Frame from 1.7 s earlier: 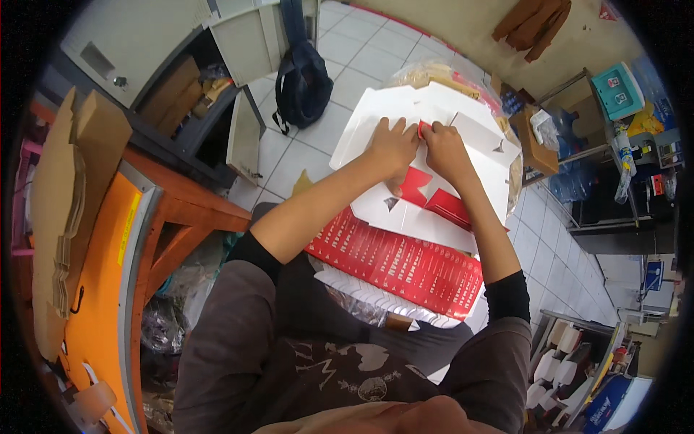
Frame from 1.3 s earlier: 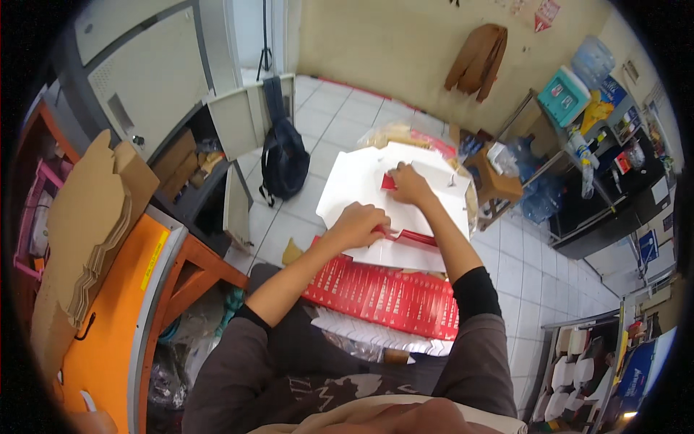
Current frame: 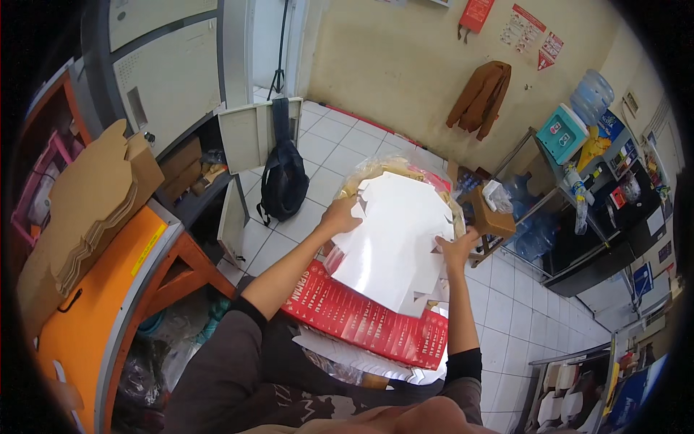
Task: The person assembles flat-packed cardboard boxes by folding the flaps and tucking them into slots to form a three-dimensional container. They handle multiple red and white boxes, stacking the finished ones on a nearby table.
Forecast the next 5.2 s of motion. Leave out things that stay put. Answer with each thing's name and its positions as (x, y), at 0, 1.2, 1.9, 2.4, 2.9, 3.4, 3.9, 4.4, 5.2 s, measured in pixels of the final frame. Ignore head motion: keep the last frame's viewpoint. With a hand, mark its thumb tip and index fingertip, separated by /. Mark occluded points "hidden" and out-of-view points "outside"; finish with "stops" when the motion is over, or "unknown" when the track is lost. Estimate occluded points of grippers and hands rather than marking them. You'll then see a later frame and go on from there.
bundle of flat red and white box blanks: (395, 239) (378, 252) (385, 261) (382, 255) (378, 271) (370, 270) (371, 271) (384, 257) (397, 229)
left hand: (361, 220)/(357, 207) (375, 267)/(389, 246) (349, 262)/(365, 244) (361, 239)/(351, 218) (344, 232)/(349, 225) (338, 228)/(358, 224) (341, 236)/(365, 230) (340, 209)/(347, 184) (346, 278)/(348, 270)
right hand: (439, 237)/(470, 225) (420, 231)/(418, 226) (407, 286)/(407, 283) (433, 264)/(422, 239) (417, 298)/(397, 281) (412, 301)/(401, 267) (404, 307)/(395, 265) (431, 266)/(432, 248) (395, 300)/(393, 284)

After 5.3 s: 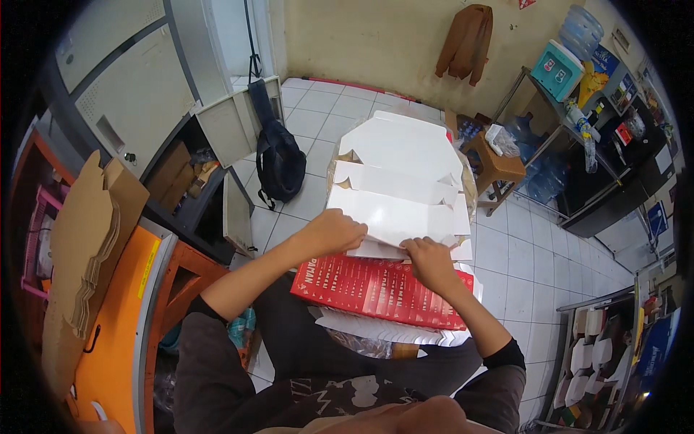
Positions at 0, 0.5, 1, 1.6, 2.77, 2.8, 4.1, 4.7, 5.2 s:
bundle of flat red and white box blanks: (399, 187) (397, 183) (395, 184) (399, 190) (390, 190) (390, 190) (415, 197) stops
red and white cardboard box: hidden hidden hidden hidden hidden hidden (317, 199) (322, 296) (308, 261)
left hand: (358, 241)/(355, 234) (363, 223)/(366, 210) (366, 224)/(369, 206) (371, 237)/(375, 206) (350, 250)/(328, 223) (350, 251)/(327, 224) (309, 250)/(316, 245) (289, 289)/(292, 280) (307, 306)/(297, 290)
right hand: (411, 259)/(409, 247) (398, 222)/(408, 218) (397, 223)/(402, 209) (395, 230)/(397, 212) (379, 254)/(385, 235) (378, 254)/(384, 236) (373, 281)/(374, 265) (365, 294)/(361, 272) (331, 297)/(330, 270)

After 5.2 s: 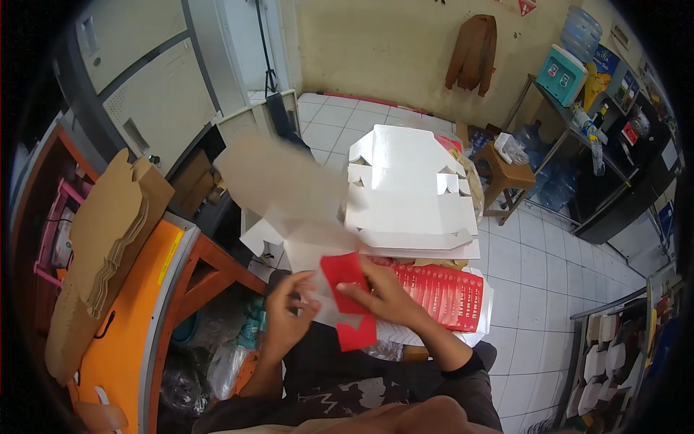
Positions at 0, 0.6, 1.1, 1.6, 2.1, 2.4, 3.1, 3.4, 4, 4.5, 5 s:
red and white cardboard box: (320, 255) (320, 261) (315, 251) (313, 244) (335, 244) (333, 235) (356, 222) (366, 219) (366, 219) (390, 202) (385, 218)
left hand: (318, 298)/(309, 283) (292, 245)/(312, 235) (304, 259)/(324, 247) (211, 251)/(253, 223) (286, 259)/(284, 236) (292, 272)/(308, 238) (361, 258)/(361, 259) (376, 266)/(376, 263) (375, 249)/(387, 241) (343, 264)/(324, 244) (344, 253)/(325, 242)
right hand: (341, 288)/(341, 264) (362, 300)/(349, 284) (336, 314)/(329, 271) (331, 295)/(321, 300) (345, 297)/(343, 303) (346, 283)/(342, 283) (381, 271)/(385, 231) (393, 256)/(402, 244) (388, 251)/(385, 240) (405, 229)/(426, 237) (415, 249)/(440, 269)

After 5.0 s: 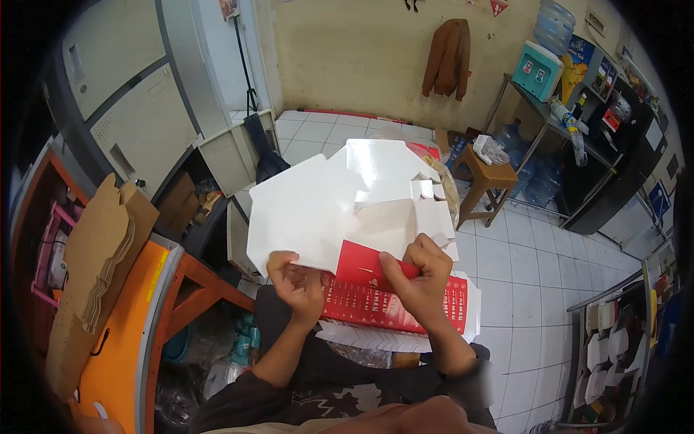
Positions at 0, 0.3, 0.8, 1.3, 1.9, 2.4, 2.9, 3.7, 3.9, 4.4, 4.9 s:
red and white cardboard box: (352, 228) (361, 220) (361, 221) (383, 215) (439, 269) (513, 312) (471, 316) (464, 310) (462, 311) stops
stack of nested red boxes: (374, 306) (374, 306) (374, 306) (374, 306) (374, 306) (374, 306) (374, 306) (374, 306) (374, 306) (374, 306) (476, 285)
left hand: (318, 264)/(299, 254) (334, 260)/(319, 243) (344, 273)/(348, 261) (376, 305)/(370, 272) (393, 310)/(409, 233) (461, 291)/(471, 272) (452, 299)/(455, 276) (445, 318)/(455, 281) stops
right hand: (383, 256)/(410, 273) (376, 264)/(396, 277) (364, 283)/(386, 300) (379, 285)/(404, 300) (464, 349)/(479, 320) (507, 346)/(510, 344) (467, 341)/(470, 339) (453, 339)/(458, 327) (452, 338)/(455, 328) (446, 343)/(447, 337) (479, 295)/(473, 288)

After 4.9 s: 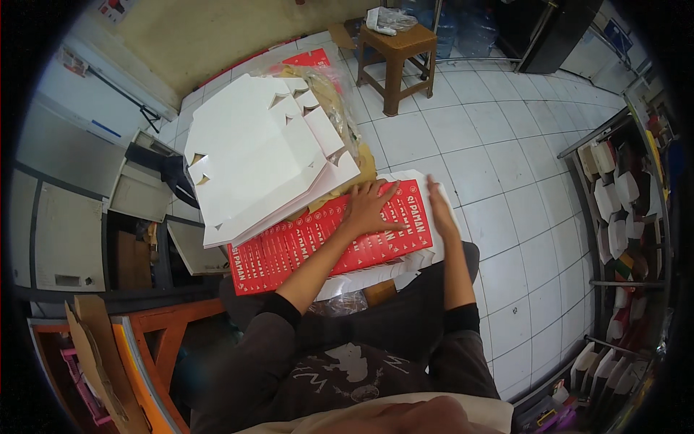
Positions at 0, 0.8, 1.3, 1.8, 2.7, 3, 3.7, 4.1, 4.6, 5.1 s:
stack of nested red boxes: (334, 239) (330, 245) (330, 245) (327, 246) (323, 245) stops
left hand: (402, 231)/(395, 183) (268, 256)/(266, 244) (223, 271)/(223, 265) (226, 277)/(226, 270) (224, 281)/(224, 273) (224, 284)/(223, 276) (227, 285)/(227, 278) (239, 271)/(244, 263) (246, 272)/(254, 260) (247, 273)/(254, 259)
right hand: (431, 187)/(423, 179) (410, 227)/(395, 216) (381, 229)/(392, 210) (385, 231)/(373, 222) (347, 241)/(343, 232) (337, 240)/(338, 223) (304, 250)/(305, 236) (306, 252)/(286, 244) (276, 261)/(282, 251) (310, 249)/(319, 227)

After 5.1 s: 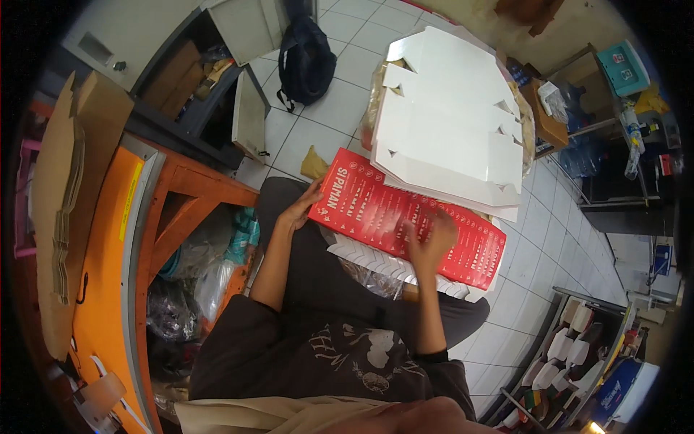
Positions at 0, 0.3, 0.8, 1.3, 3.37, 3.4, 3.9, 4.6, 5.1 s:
stack of nested red boxes: (406, 221) (408, 222) (410, 229) (461, 246) (103, 204) (105, 206) (110, 210) stops
crumpled clear plastic bag: (374, 280) (374, 280) (374, 280) (374, 280) (374, 280) (374, 280) (374, 280) (373, 274) (363, 267)
left hand: (322, 191)/(325, 178) (319, 187)/(325, 182) (326, 197)/(339, 198) (390, 251)/(419, 231) (87, 365)/(77, 347) (89, 367)/(78, 350) (149, 405)/(133, 401) (366, 257)/(370, 250) (364, 225)/(367, 212)
right hand: (411, 225)/(434, 215) (492, 275)/(500, 271) (492, 290)/(497, 273) unknown

